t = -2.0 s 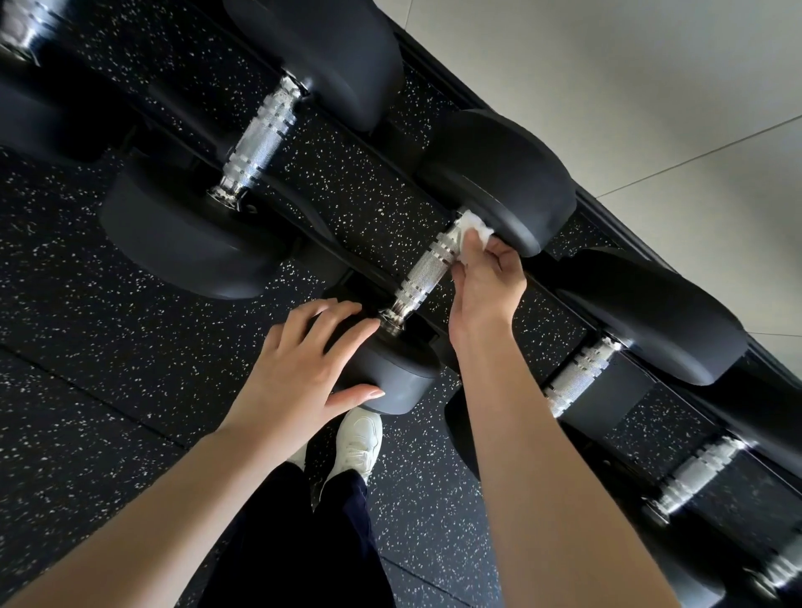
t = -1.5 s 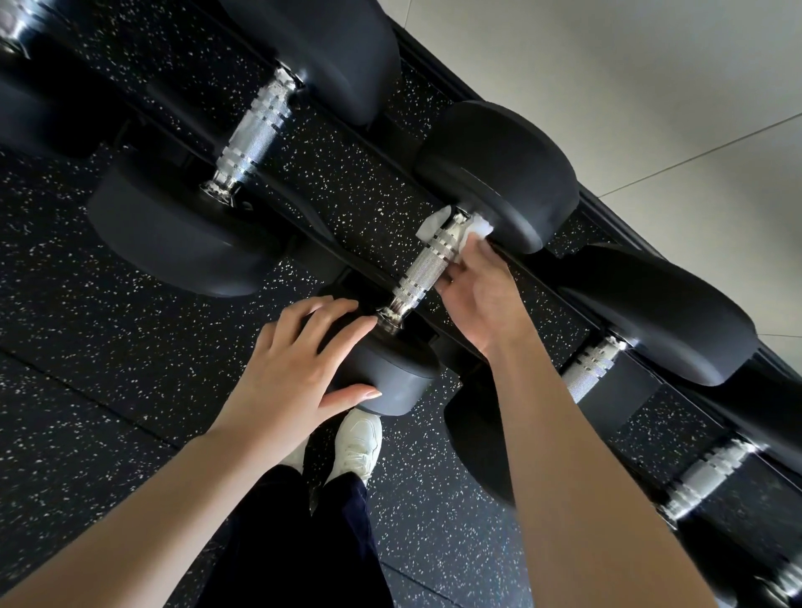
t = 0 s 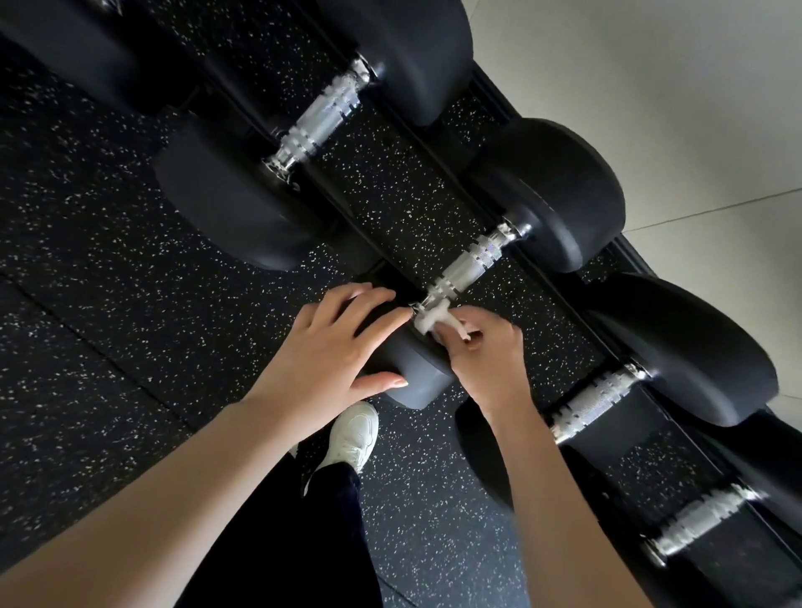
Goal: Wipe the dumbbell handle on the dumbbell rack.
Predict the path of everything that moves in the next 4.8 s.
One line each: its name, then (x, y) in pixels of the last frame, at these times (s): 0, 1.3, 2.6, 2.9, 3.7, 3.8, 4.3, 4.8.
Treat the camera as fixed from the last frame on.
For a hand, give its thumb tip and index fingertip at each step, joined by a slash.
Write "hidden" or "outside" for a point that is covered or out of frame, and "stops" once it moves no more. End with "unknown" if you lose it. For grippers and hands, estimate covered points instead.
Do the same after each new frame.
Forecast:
white wet wipe: (437, 318) (476, 220) (352, 70) (356, 76) (297, 117) (273, 148) (284, 167) (296, 152)
left hand: (400, 374)/(398, 311) (399, 372)/(398, 310) (212, 199)/(245, 156) stops
right hand: (439, 324)/(439, 322) (486, 215)/(490, 218) (351, 69)/(356, 70) (355, 74)/(364, 77) (300, 118)/(308, 113) (268, 145)/(281, 146) (278, 171)/(293, 169) (293, 157)/(306, 158)

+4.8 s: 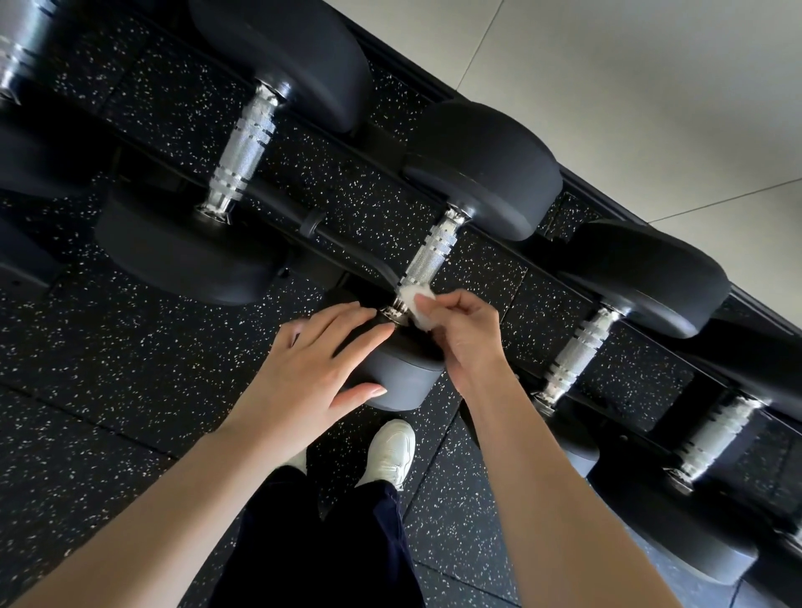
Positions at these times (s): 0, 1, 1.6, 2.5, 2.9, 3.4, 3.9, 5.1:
white wet wipe: (416, 303) (449, 228) (412, 299) (392, 293) (396, 301) (394, 282) (433, 211) (280, 186)
left hand: (377, 383)/(380, 325) (378, 380)/(381, 321) (380, 381)/(381, 322) (378, 385)/(379, 322) (378, 386)/(377, 323) (380, 381)/(380, 321) (380, 386)/(380, 322) (197, 285)/(186, 226)
right hand: (411, 305)/(431, 310) (446, 232)/(439, 228) (409, 312)/(397, 297) (383, 298)/(387, 277) (379, 301)/(377, 298) (381, 275)/(382, 280) (436, 212)/(435, 202) (279, 177)/(294, 173)

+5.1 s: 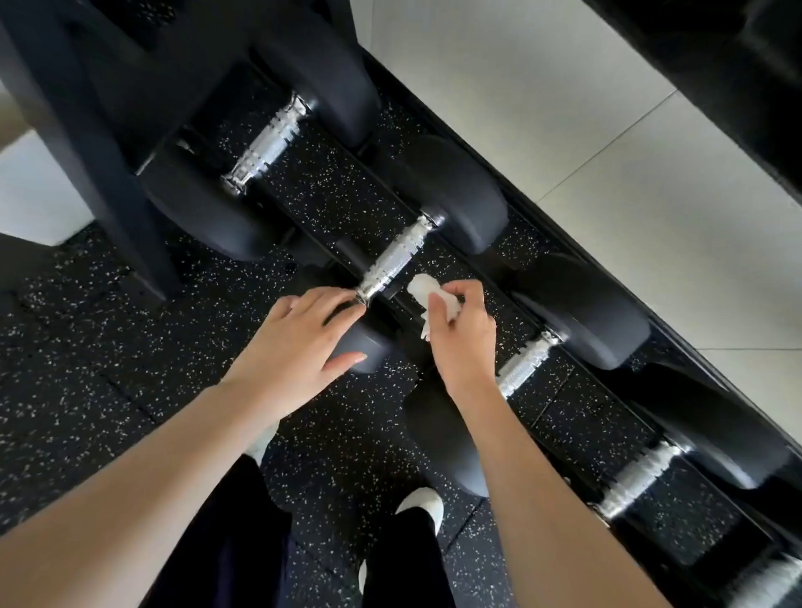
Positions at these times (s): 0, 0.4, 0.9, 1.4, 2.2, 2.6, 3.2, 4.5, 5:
white wet wipe: (431, 298) (426, 228) (422, 228) (402, 234) (367, 292) (420, 240) (409, 235) (360, 278) (357, 278)
left hand: (353, 360)/(352, 312) (332, 329)/(341, 297) (329, 331)/(340, 295) (331, 332)/(339, 294) (332, 331)/(340, 295) (333, 331)/(340, 293) (333, 330)/(340, 292) (329, 332)/(340, 291) (325, 333)/(335, 292)
right hand: (435, 293)/(443, 290) (431, 230)/(434, 231) (423, 229)/(429, 230) (401, 240)/(404, 237) (361, 296)/(371, 303) (420, 238)/(423, 244) (415, 240)/(399, 235) (357, 270)/(361, 270) (343, 271)/(351, 267)

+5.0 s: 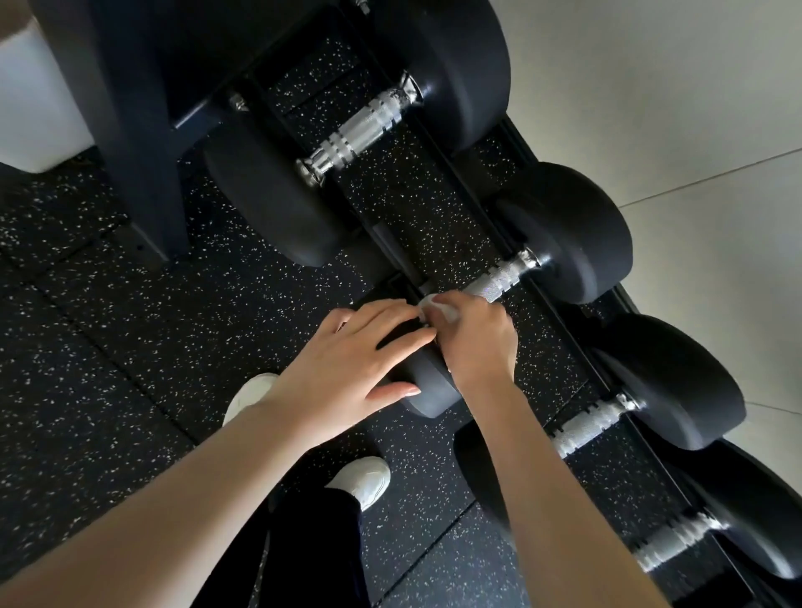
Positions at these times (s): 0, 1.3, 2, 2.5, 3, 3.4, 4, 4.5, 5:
white wet wipe: (439, 308) (468, 325) (391, 85) (402, 94) (336, 125) (329, 177) (407, 108) stops
left hand: (414, 382)/(422, 329) (412, 376)/(411, 321) (274, 198)/(286, 159) (271, 198)/(287, 161) (270, 197)/(288, 159) stops
right hand: (427, 300)/(431, 293) (469, 319)/(475, 322) (389, 81)/(399, 87) (398, 95)/(411, 88) (341, 128)/(342, 119) (328, 177)/(333, 171) (414, 101)/(422, 105) (411, 107)/(390, 108) (403, 114)/(397, 108)

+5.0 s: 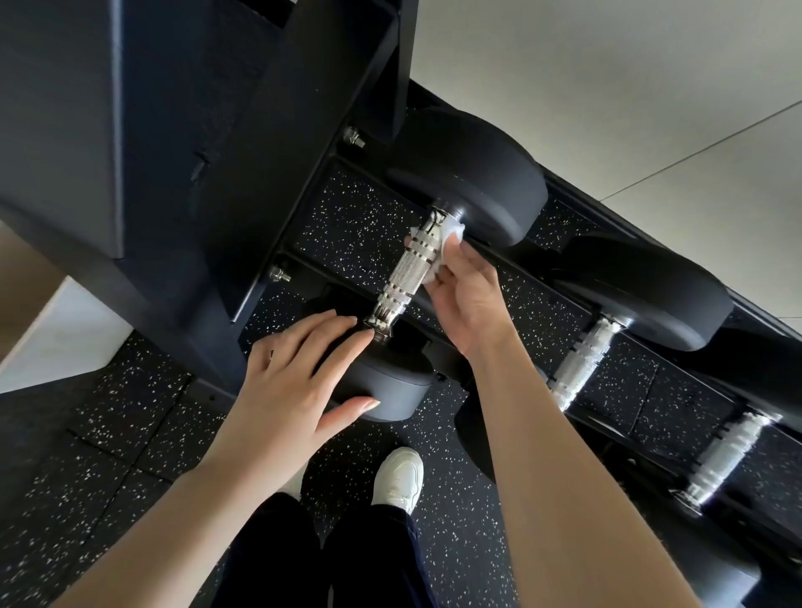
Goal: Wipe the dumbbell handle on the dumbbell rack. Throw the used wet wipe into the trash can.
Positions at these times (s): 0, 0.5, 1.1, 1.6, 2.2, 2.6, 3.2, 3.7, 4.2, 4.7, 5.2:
white wet wipe: (446, 236) (403, 310) (408, 323) (369, 306) (369, 288) (400, 223) (430, 218) (436, 296) (517, 365) hidden hidden
left hand: (372, 392)/(363, 334) (372, 393)/(362, 333) (368, 395)/(361, 333) (366, 394)/(350, 328) (365, 392)/(350, 326) (363, 391)/(349, 327) (363, 393)/(350, 329) (367, 395)/(351, 329) (323, 459)/(285, 407) unknown
right hand: (442, 240)/(438, 243) (406, 311)/(388, 304) (399, 320)/(412, 324) (360, 307)/(367, 290) (371, 286)/(378, 281) (406, 224)/(413, 226) (428, 217)/(439, 218) (441, 289)/(447, 292) (521, 359)/(517, 349) unknown

